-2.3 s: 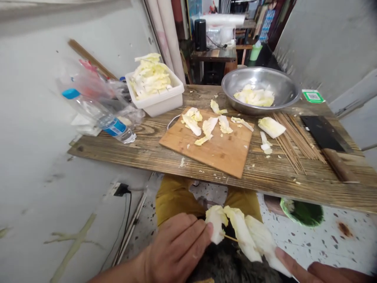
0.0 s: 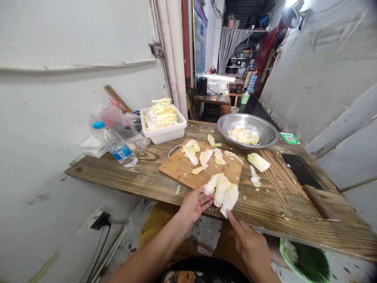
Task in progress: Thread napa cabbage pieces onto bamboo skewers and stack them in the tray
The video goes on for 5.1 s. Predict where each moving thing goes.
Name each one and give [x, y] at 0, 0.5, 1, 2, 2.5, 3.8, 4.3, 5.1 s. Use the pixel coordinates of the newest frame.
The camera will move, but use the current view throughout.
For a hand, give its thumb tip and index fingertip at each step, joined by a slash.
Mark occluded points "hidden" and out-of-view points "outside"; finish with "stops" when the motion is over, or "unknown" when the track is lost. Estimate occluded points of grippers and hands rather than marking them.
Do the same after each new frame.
bamboo skewer loaded with cabbage leaves: [223, 192] [224, 192] [224, 193] [233, 185] [232, 183] [227, 185] [229, 183] [232, 185]
left hand: [205, 188]/[207, 188] [208, 191]/[209, 189] [208, 191]/[209, 193] [219, 204]/[227, 195] [236, 208]/[238, 196] [236, 205]/[239, 197] [237, 203]/[232, 185] [209, 164]/[207, 160]
right hand: [241, 229]/[228, 209] [241, 227]/[227, 209] [237, 222]/[231, 210] [242, 209]/[236, 207] [242, 208]/[238, 211] [238, 204]/[233, 206] [237, 208]/[234, 213] [243, 217]/[238, 212]

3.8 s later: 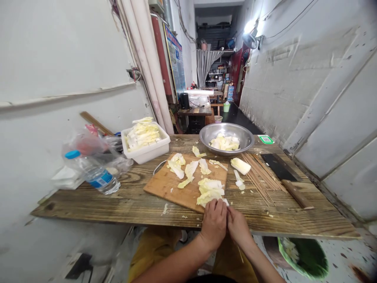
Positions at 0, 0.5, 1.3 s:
left hand: [223, 211]/[225, 202] [224, 209]/[218, 192] [191, 176]/[190, 171]
right hand: [225, 210]/[221, 213] [223, 214]/[222, 220] [229, 222]/[225, 218]

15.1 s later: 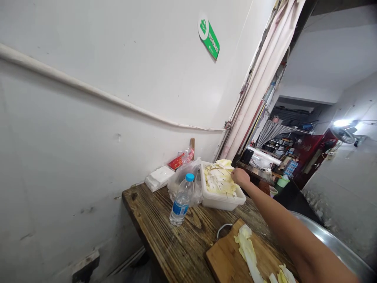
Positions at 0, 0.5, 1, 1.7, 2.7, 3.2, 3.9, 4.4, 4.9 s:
right hand: [231, 172]/[233, 169] [263, 237]/[261, 240] outside outside outside outside outside outside outside

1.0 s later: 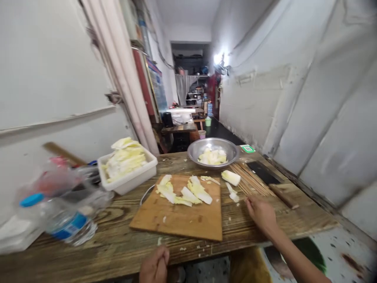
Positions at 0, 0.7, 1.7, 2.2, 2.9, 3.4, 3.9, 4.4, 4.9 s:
bare bamboo skewer: hidden [255, 199] [245, 197] hidden hidden hidden [221, 183] [221, 174] [223, 173]
left hand: [167, 248]/[169, 260] [174, 229]/[179, 236] [175, 229]/[180, 234] [175, 229]/[180, 233] [176, 229]/[181, 233] [175, 229]/[180, 233] [168, 203]/[171, 192] [181, 187]/[179, 187] [211, 177]/[212, 178]
right hand: [248, 201]/[246, 199] [260, 195]/[264, 202] [243, 208]/[245, 206] [243, 209]/[245, 203] [245, 207]/[244, 204] [246, 207]/[243, 201] [234, 197]/[228, 191] [225, 180]/[220, 178] [225, 177]/[221, 174]

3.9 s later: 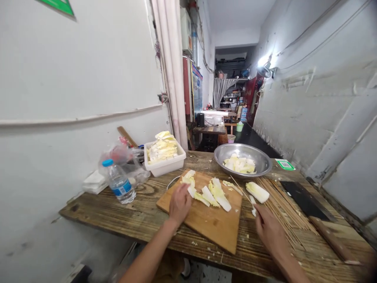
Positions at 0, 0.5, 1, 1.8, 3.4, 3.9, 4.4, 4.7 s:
bare bamboo skewer: [243, 193] [245, 183] [247, 183] [232, 181] [228, 183] stops
narrow cabbage strip: [232, 186] [232, 186] [232, 185] [224, 176] [216, 175] [218, 176] stops
left hand: [188, 194]/[192, 185] [201, 184]/[199, 183] [233, 183]/[233, 184] [229, 178]/[228, 181] [219, 173]/[218, 178] [221, 175]/[219, 180] stops
right hand: [256, 212]/[250, 204] [248, 190]/[243, 187] [249, 188]/[245, 183] [231, 189]/[229, 185] [239, 198]/[231, 185] [238, 193]/[233, 187] stops

